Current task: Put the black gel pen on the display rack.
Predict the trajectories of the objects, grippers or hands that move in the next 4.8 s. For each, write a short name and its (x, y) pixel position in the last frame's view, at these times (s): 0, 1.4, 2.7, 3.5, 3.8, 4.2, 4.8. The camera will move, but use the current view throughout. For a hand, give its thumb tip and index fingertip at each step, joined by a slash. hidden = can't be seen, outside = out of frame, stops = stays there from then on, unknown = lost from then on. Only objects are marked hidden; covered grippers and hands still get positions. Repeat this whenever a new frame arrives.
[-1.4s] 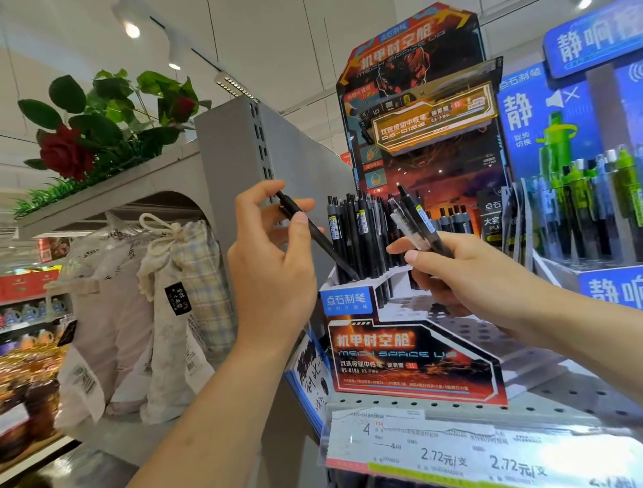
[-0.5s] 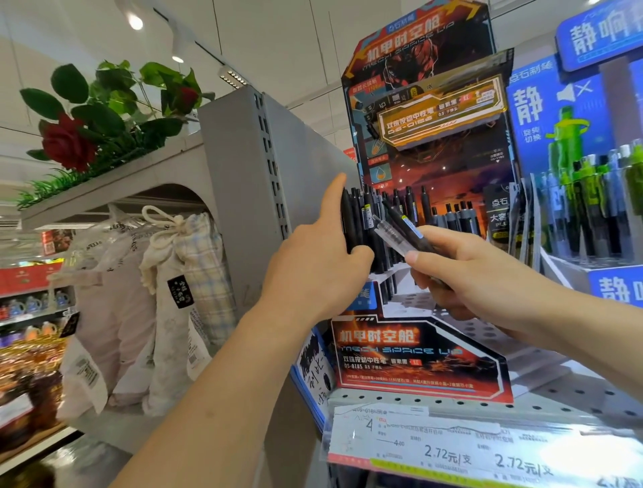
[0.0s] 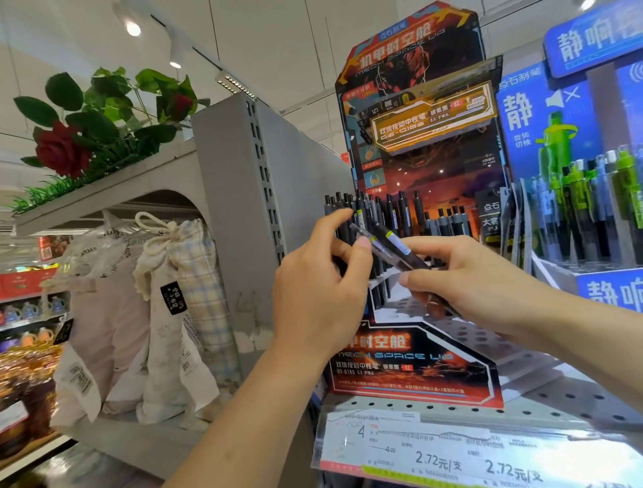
clear gray gel pen: (386, 255) (329, 237) (359, 236) stops
black gel pen with label: (404, 252) (405, 238) (379, 247) (282, 245) (300, 231) (315, 234) (331, 228)
left hand: (364, 234)/(356, 204) (305, 211)/(292, 177) (368, 235)/(377, 240) (260, 207)/(217, 174) (287, 182)/(266, 165) (300, 168)/(295, 153) (345, 248)/(326, 184)
right hand: (397, 272)/(371, 250) (404, 242)/(387, 238) (388, 266)/(392, 256) (377, 341)/(361, 249) (377, 340)/(361, 248) (375, 339)/(361, 249) (377, 344)/(362, 254)

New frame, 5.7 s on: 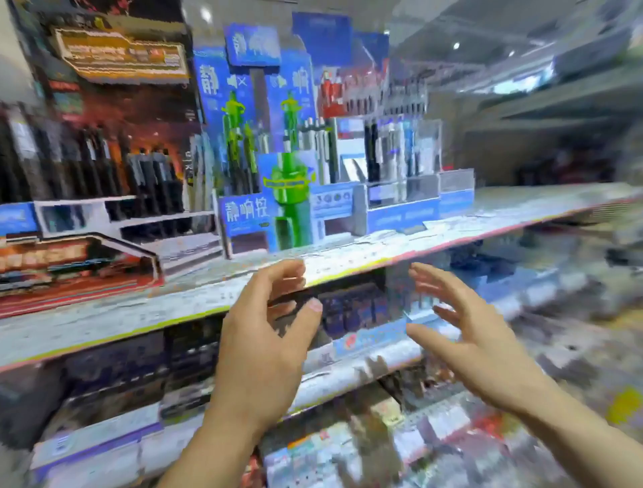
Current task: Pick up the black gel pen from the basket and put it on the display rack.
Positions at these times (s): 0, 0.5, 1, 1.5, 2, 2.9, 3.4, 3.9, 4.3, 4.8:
bunch of black gel pens: hidden hidden hidden hidden hidden (544, 205) (544, 190) stops
black gel pen: hidden hidden hidden hidden hidden hidden hidden (540, 209) (553, 199) (550, 192)
left hand: (317, 303)/(311, 270) (609, 246)/(594, 210) (588, 181)/(564, 164) (577, 182)/(569, 167) (556, 198)/(543, 193) (532, 207)/(532, 206) (541, 198)/(536, 198) (537, 210)/(530, 209) (544, 196)/(546, 194) (547, 188)/(550, 181)
right hand: (403, 327)/(407, 269) outside (617, 200)/(616, 174) (607, 174)/(602, 161) (582, 181)/(565, 171) (546, 199)/(529, 193) (540, 187)/(534, 181) (541, 192)/(533, 183) (542, 192)/(533, 186) (542, 192)/(540, 193)

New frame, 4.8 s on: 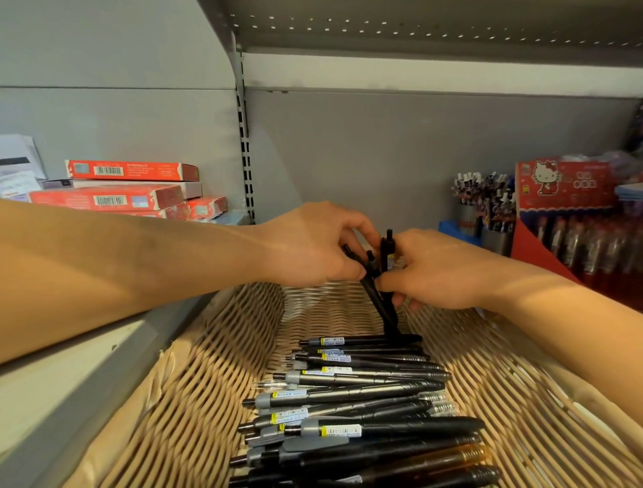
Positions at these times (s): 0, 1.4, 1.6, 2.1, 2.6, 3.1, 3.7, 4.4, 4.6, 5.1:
bunch of black gel pens: (389, 280) (398, 283) (397, 286) (395, 289) (390, 288) (392, 289) (392, 286) (394, 287) (394, 287) (392, 294)
black gel pen: hidden (361, 343) (367, 341) (373, 308) (372, 283) hidden hidden hidden hidden hidden
black gel pen: hidden hidden hidden hidden hidden (348, 349) (372, 331) hidden hidden hidden
left hand: (366, 273)/(385, 249) (343, 314)/(358, 308) (333, 341)/(350, 320) (358, 277)/(368, 263) (369, 269)/(383, 241) (320, 339)/(337, 336) (347, 319)/(354, 313) (365, 287)/(373, 260) (349, 308)/(349, 312) (328, 344)/(325, 347)
right hand: (371, 278)/(369, 277) (368, 263)/(372, 274) (364, 273)/(365, 277) (362, 287)/(371, 289) (358, 289)/(372, 294) (357, 290)/(360, 276) (361, 289)/(362, 281) (358, 293)/(359, 280) (364, 287)/(361, 275) (366, 301)/(372, 298)

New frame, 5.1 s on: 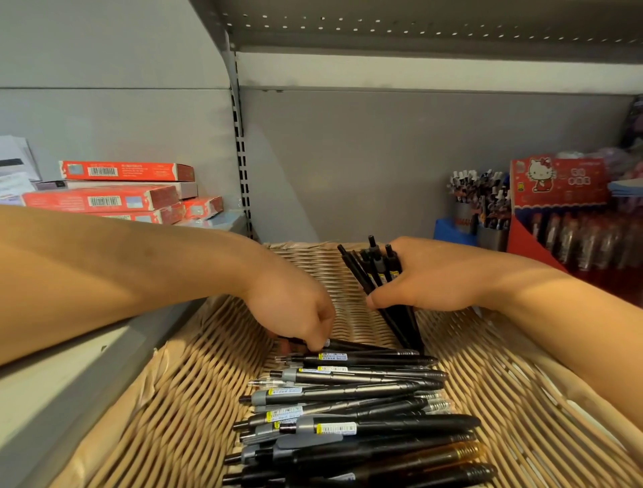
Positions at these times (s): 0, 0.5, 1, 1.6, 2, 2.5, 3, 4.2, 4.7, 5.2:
bunch of black gel pens: (387, 292) (394, 281) (390, 284) (386, 298) (391, 286) (391, 288) (392, 282) (394, 280) (397, 278) (394, 270)
black gel pen: (350, 346) (362, 285) hidden hidden hidden hidden hidden hidden hidden hidden
clear gray gel pen: hidden hidden hidden hidden hidden (335, 333) (357, 291) hidden hidden hidden
black gel pen: hidden hidden hidden hidden hidden (347, 344) (347, 344) (338, 344) (362, 289) (370, 264)
left hand: (323, 343)/(320, 346) (369, 260)/(365, 251) (360, 271)/(365, 254) (324, 356)/(322, 352) (342, 319)/(340, 329) (298, 347)/(319, 342) (365, 260)/(367, 250) (300, 355)/(308, 350) (352, 287)/(360, 281) (369, 262)/(363, 238)
right hand: (361, 300)/(368, 297) (363, 285)/(360, 272) (360, 289)/(357, 277) (358, 316)/(348, 288) (358, 298)/(362, 291) (359, 299)/(358, 284) (360, 291)/(362, 282) (355, 293)/(353, 269) (363, 289)/(357, 268) (365, 275)/(354, 254)

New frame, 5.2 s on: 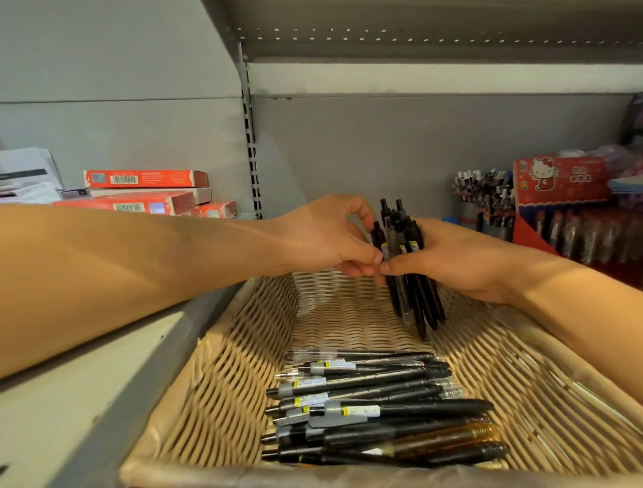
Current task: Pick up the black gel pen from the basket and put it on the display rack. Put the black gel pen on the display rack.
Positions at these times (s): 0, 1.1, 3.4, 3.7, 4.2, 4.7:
bunch of black gel pens: (406, 267) outside hidden hidden hidden hidden
left hand: (382, 260)/(376, 237) outside unknown
right hand: (378, 272)/(367, 252) outside unknown

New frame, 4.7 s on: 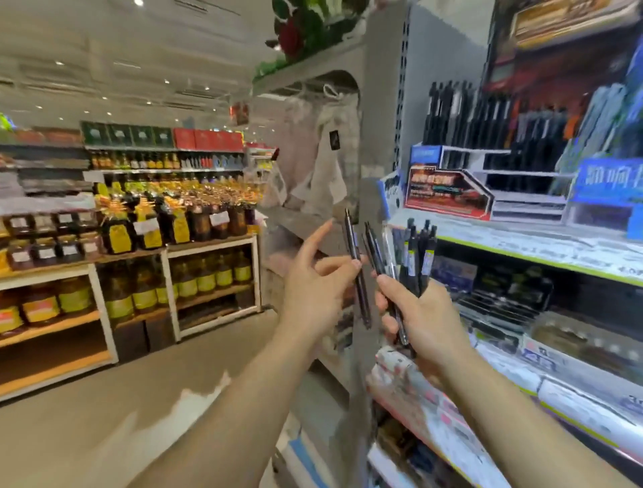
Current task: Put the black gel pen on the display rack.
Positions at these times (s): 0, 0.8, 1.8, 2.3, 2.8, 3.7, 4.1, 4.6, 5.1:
bunch of black gel pens: (407, 277) (482, 98) (486, 115) (481, 120) (471, 114) (481, 115) (484, 113) (490, 100) (568, 74)
dark gel pen: (358, 269) (412, 101) (434, 94) (432, 108) hidden hidden hidden hidden hidden
clear gel pen: hidden hidden hidden hidden hidden hidden hidden (464, 106) (497, 101)
left hand: (355, 258)/(335, 221) (415, 97)/(393, 54) (439, 92)/(445, 52) (443, 111)/(452, 77) (446, 92)/(444, 71) (438, 80)/(445, 54) (443, 116)/(458, 74) (457, 80)/(453, 51) (503, 67)/(497, 41)
right hand: (376, 273)/(373, 302) (459, 96)/(455, 100) (467, 114)/(462, 119) (461, 116)/(461, 112) (446, 122)/(448, 113) (460, 120)/(462, 119) (464, 117)/(468, 113) (461, 117)/(459, 108) (537, 89)/(537, 82)

